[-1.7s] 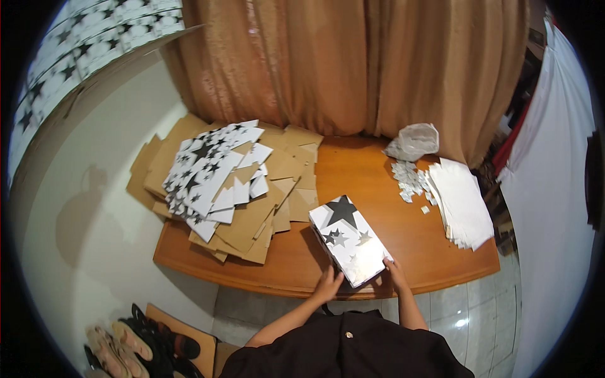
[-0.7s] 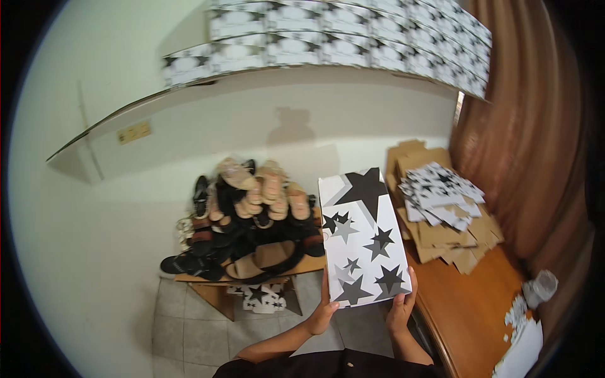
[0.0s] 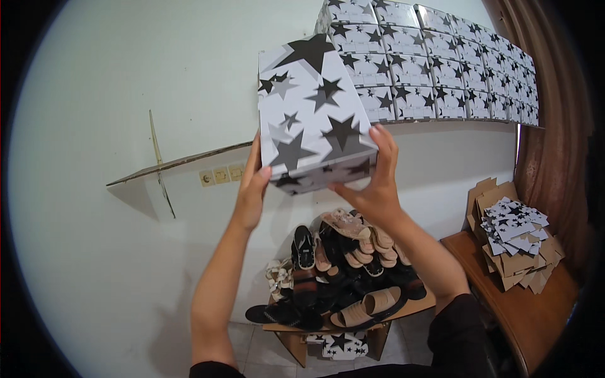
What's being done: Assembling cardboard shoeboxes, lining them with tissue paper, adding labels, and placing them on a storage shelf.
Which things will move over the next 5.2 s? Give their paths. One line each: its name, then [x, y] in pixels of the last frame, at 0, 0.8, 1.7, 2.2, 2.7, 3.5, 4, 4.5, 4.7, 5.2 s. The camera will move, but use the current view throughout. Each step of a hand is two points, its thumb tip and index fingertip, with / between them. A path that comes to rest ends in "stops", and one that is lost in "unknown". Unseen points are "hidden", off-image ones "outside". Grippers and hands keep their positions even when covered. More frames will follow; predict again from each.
white star-patterned shoebox: [315, 113] [314, 69] [307, 74] [307, 74] [307, 74] hidden hidden hidden hidden hidden
white star-patterned folding shoebox: [512, 218] [512, 218] [512, 218] [512, 218] [512, 218] [511, 220] [528, 204] [558, 247] [561, 274] [562, 291]
left hand: [265, 166]/[261, 136] [296, 93]/[282, 77] [273, 121]/[266, 105] [378, 291]/[378, 286] [469, 299]/[471, 290] [494, 258]/[499, 249] [508, 194]/[508, 196] [531, 208]/[532, 210] [553, 236]/[552, 242] [549, 261]/[550, 269]
right hand: [336, 184]/[372, 130] [331, 74]/[337, 44] [394, 148]/[395, 138] [458, 262]/[460, 258] [490, 296]/[494, 287] [503, 263]/[509, 254] [517, 254]/[524, 247] unknown

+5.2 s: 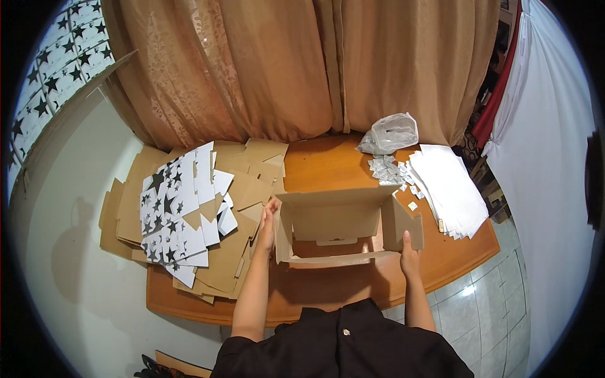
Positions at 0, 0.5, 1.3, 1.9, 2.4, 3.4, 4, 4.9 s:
white star-patterned folding shoebox: [340, 227] [340, 229] [339, 256] [346, 248] [345, 248] [339, 254] stops
left hand: [267, 208]/[280, 204] [276, 227]/[292, 228] [285, 234]/[296, 234] [286, 235]/[295, 236] [291, 229]/[280, 216] [323, 271]/[325, 255] [304, 259]/[291, 244] [311, 272]/[303, 258]
right hand: [407, 233]/[406, 229] [396, 246]/[396, 226] [391, 238]/[383, 234] [394, 232]/[389, 235] [394, 253]/[401, 227] [370, 252]/[365, 254] [388, 256]/[382, 247] [380, 259]/[378, 247]

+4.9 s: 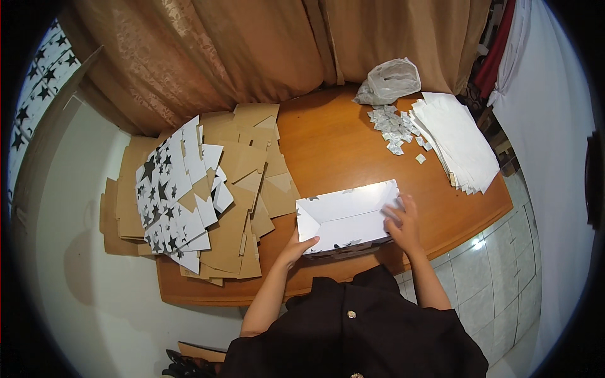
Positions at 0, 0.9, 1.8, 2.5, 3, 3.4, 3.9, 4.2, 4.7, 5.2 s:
white star-patterned folding shoebox: [348, 219] [322, 196] [347, 198] [354, 200] [350, 198] [349, 198] [354, 192] stops
left hand: [318, 240]/[308, 225] [355, 240]/[367, 224] [344, 247]/[333, 237] [298, 210]/[287, 192] [342, 228]/[335, 210] [347, 227]/[338, 217] [369, 252]/[360, 251] [372, 245]/[361, 242] [372, 243]/[363, 238] [371, 231]/[366, 230]
right hand: [390, 220]/[388, 207] [378, 208]/[392, 175] [389, 196]/[407, 175] [393, 226]/[400, 211] [373, 227]/[376, 224] [375, 201]/[373, 200] [459, 170]/[463, 162] [463, 175]/[463, 173] [467, 178]/[466, 178] [461, 168]/[461, 164]

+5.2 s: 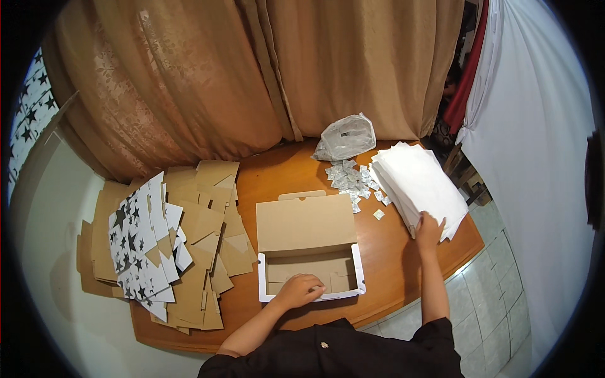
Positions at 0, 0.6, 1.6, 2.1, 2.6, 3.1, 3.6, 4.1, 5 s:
white tissue paper sheet: [419, 189] [417, 199] [419, 206] [378, 224] [317, 255] [307, 264] stops
left hand: [324, 292]/[320, 289] [341, 274]/[341, 272] [375, 259]/[368, 243] [335, 213]/[336, 213] [274, 212]/[275, 216] [321, 287]/[331, 272] [326, 289]/[334, 281] [322, 282]/[326, 275] [313, 269]/[312, 265]
right hand: [422, 219]/[422, 215] [421, 230]/[423, 226] [407, 244]/[414, 237] [488, 281]/[511, 246] [360, 270]/[361, 263] [349, 273]/[357, 266] [370, 224]/[371, 219] [362, 225]/[360, 221] [377, 229]/[379, 231]

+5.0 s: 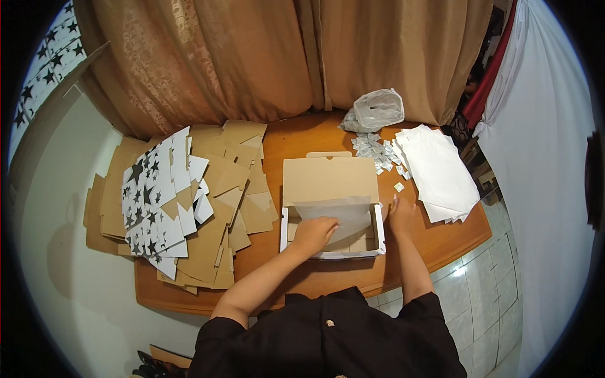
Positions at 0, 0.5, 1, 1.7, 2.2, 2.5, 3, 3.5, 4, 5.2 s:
white tissue paper sheet: [335, 225] [330, 229] [330, 226] [331, 229] [329, 229] [330, 233] [329, 237] [330, 237] [328, 239] [333, 234]
small white sachet: hidden [370, 212] [372, 218] hidden hidden hidden hidden hidden hidden [333, 231]
left hand: [337, 227]/[336, 224] [341, 234]/[340, 232] [339, 232]/[338, 232] [314, 245]/[311, 240] [322, 204]/[321, 189] [319, 223]/[318, 220] [317, 243]/[322, 242] [311, 237]/[323, 232] [322, 233]/[329, 226] [291, 192]/[277, 177]
right hand: [396, 200]/[398, 203] [377, 210]/[377, 215] [369, 217]/[367, 210] [357, 240]/[364, 239] [350, 235]/[354, 231] [351, 223]/[359, 214] [333, 229]/[336, 221] [366, 222]/[366, 223] [352, 226]/[351, 225] [375, 188]/[383, 180]

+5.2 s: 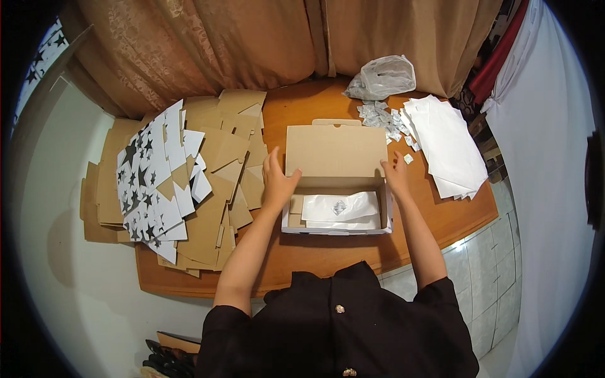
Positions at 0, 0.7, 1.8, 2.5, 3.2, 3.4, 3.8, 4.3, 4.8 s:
white star-patterned folding shoebox: [337, 180] [335, 196] [333, 196] [333, 190] [333, 189] [324, 194] [319, 212] [323, 235] outside
left hand: [295, 165]/[279, 150] [306, 222]/[276, 191] [303, 225]/[293, 208] [306, 222]/[307, 211] [306, 219]/[307, 210] [296, 224]/[293, 212] [302, 250]/[279, 236] [313, 265]/[303, 248] outside
right hand: [384, 161]/[391, 152] [372, 210]/[385, 190] [365, 224]/[368, 212] [343, 225]/[342, 218] [364, 209]/[366, 196] [357, 217]/[358, 208] [378, 201]/[381, 194] [383, 253]/[379, 248] outside

